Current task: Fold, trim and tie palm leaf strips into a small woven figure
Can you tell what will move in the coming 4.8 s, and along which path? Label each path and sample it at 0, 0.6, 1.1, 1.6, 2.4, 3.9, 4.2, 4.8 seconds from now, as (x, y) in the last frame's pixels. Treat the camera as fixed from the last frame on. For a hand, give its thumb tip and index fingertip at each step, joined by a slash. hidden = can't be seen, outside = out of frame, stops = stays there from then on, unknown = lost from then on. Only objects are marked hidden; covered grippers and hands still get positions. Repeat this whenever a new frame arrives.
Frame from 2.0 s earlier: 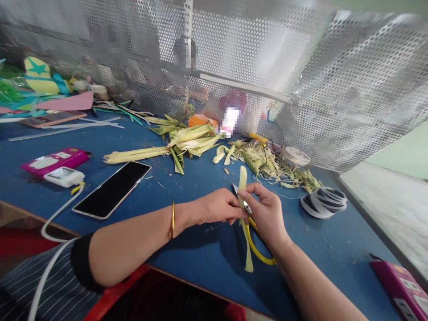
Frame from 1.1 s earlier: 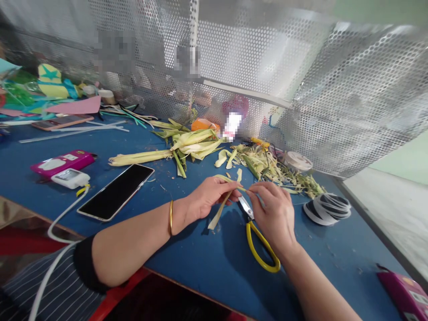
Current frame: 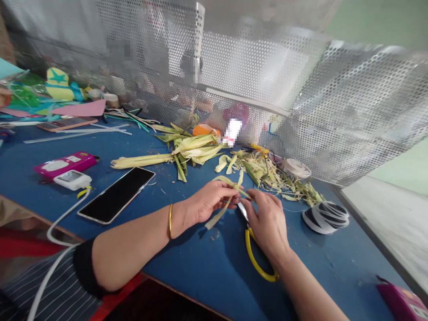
pale green woven palm leaf strips: (236, 187) (228, 184) (232, 185) (231, 185) (231, 186) (231, 184) (229, 188) (241, 208)
left hand: (244, 192)/(242, 192) (233, 180)/(234, 187) (233, 177)/(237, 190) (235, 180)/(236, 190) (235, 180)/(237, 188) (237, 180)/(235, 185) (236, 185)/(233, 187) (252, 216)/(250, 226)
right hand: (245, 198)/(245, 197) (239, 203)/(243, 192) (227, 212)/(234, 183) (226, 213)/(236, 183) (243, 199)/(246, 190) (240, 201)/(244, 194) (236, 206)/(239, 221) (239, 200)/(240, 210)

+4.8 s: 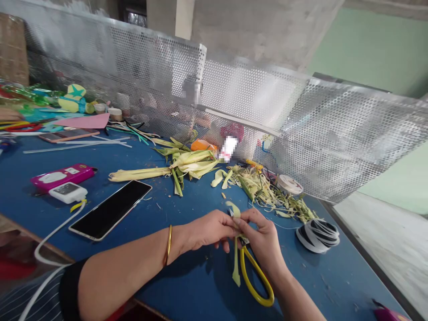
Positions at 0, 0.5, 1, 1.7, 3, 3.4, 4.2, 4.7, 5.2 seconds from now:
pale green woven palm leaf strips: (237, 225) (234, 223) (224, 208) (232, 215) (227, 206) (235, 213) (238, 215) (230, 206) (236, 211)
left hand: (247, 233)/(245, 244) (241, 219)/(229, 235) (226, 200)/(231, 205) (241, 207)/(240, 220) (233, 207)/(231, 210) (239, 220)/(239, 223) (242, 220)/(238, 215) (235, 208)/(229, 203) (237, 211)/(235, 207)
right hand: (235, 216)/(236, 227) (241, 221)/(241, 229) (231, 231)/(225, 234) (244, 218)/(240, 221) (235, 223)/(229, 215) (241, 217)/(237, 223) (240, 214)/(243, 227) (240, 213)/(237, 212) (244, 212)/(247, 228)

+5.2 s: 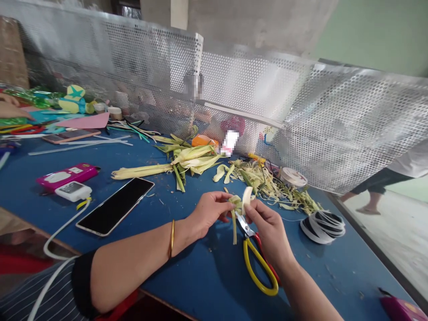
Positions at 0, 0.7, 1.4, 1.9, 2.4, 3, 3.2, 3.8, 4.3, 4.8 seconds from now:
pale green woven palm leaf strips: (237, 204) (237, 206) (238, 208) (238, 209) (237, 209) (243, 226) (246, 229) (241, 227) (238, 215) (232, 202)
left hand: (238, 204)/(237, 200) (235, 207)/(237, 203) (239, 209)/(239, 206) (233, 212)/(240, 207) (234, 211)/(241, 196) (240, 234)/(243, 238) (245, 239)/(248, 242) (252, 228)/(248, 235) (245, 213)/(236, 221) (237, 203)/(233, 211)
right hand: (246, 205)/(249, 221) (245, 207)/(250, 220) (242, 210)/(249, 223) (242, 212)/(249, 225) (238, 207)/(244, 213) (247, 203)/(247, 214) (259, 198)/(258, 209) (253, 199)/(249, 205) (245, 205)/(245, 215) (312, 222)/(327, 276)

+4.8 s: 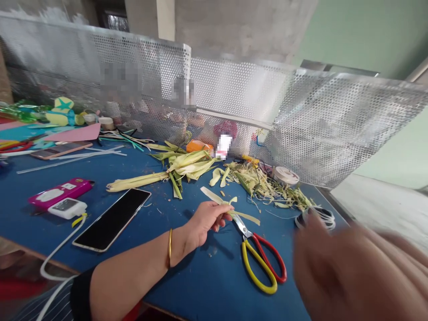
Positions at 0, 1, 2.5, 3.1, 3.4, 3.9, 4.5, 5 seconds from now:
pale green woven palm leaf strips: (229, 206) (224, 195) (223, 199) (235, 219) (234, 226) (236, 232) (229, 208) (231, 209)
left hand: (234, 207)/(230, 215) (234, 202)/(233, 204) (229, 199)/(228, 200) (242, 215)/(234, 224) (243, 229)/(238, 235) (247, 245)/(235, 249) (238, 201)/(231, 214) (243, 211)/(229, 218)
right hand: (297, 223)/(313, 271) (220, 209)/(220, 222) (232, 213)/(236, 228) (238, 202)/(243, 215) (235, 206)/(235, 201) (231, 212)/(235, 218) (230, 215)/(238, 229) (240, 206)/(238, 220)

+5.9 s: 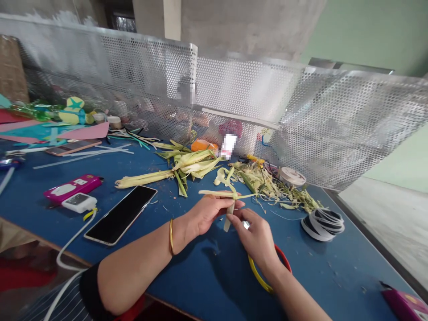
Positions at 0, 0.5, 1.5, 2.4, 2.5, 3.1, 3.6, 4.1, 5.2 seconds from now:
pale green woven palm leaf strips: (233, 198) (234, 204) (230, 201) (231, 203) (232, 204) (241, 222) (240, 231) (233, 203) (230, 199)
left hand: (241, 202)/(241, 201) (242, 208)/(241, 209) (234, 200)/(234, 203) (238, 204)/(235, 203) (237, 204)/(235, 202) (247, 221)/(242, 226) (250, 233)/(243, 241) (238, 202)/(238, 207) (235, 200)/(236, 199)
right hand: (231, 214)/(234, 225) (230, 216)/(233, 230) (231, 216)/(234, 232) (232, 218)/(233, 233) (231, 221)/(230, 236) (243, 205)/(244, 212) (236, 213)/(239, 221) (256, 204)/(252, 206) (243, 209)/(247, 221)

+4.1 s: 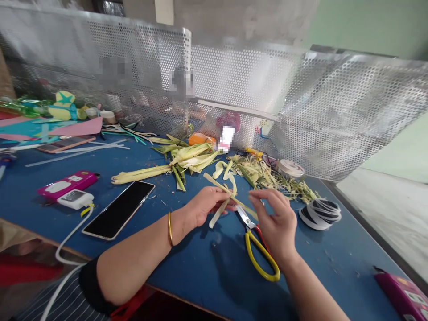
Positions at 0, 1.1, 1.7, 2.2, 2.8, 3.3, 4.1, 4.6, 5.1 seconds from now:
pale green woven palm leaf strips: (231, 195) (228, 192) (238, 220) (231, 202) (230, 199) (234, 197) (238, 203) (231, 197) (230, 199)
left hand: (236, 194)/(236, 199) (233, 193)/(234, 191) (247, 227)/(242, 234) (240, 197)/(236, 207) (240, 195)/(241, 197) (241, 200)/(243, 199) (243, 205)/(243, 207) (234, 196)/(235, 195) (234, 198)/(230, 194)
right hand: (253, 196)/(250, 197) (241, 201)/(245, 212) (233, 208)/(236, 212) (234, 213)/(232, 218) (236, 209)/(229, 207) (240, 205)/(235, 204) (242, 199)/(243, 210) (240, 199)/(239, 198) (239, 206)/(231, 206)

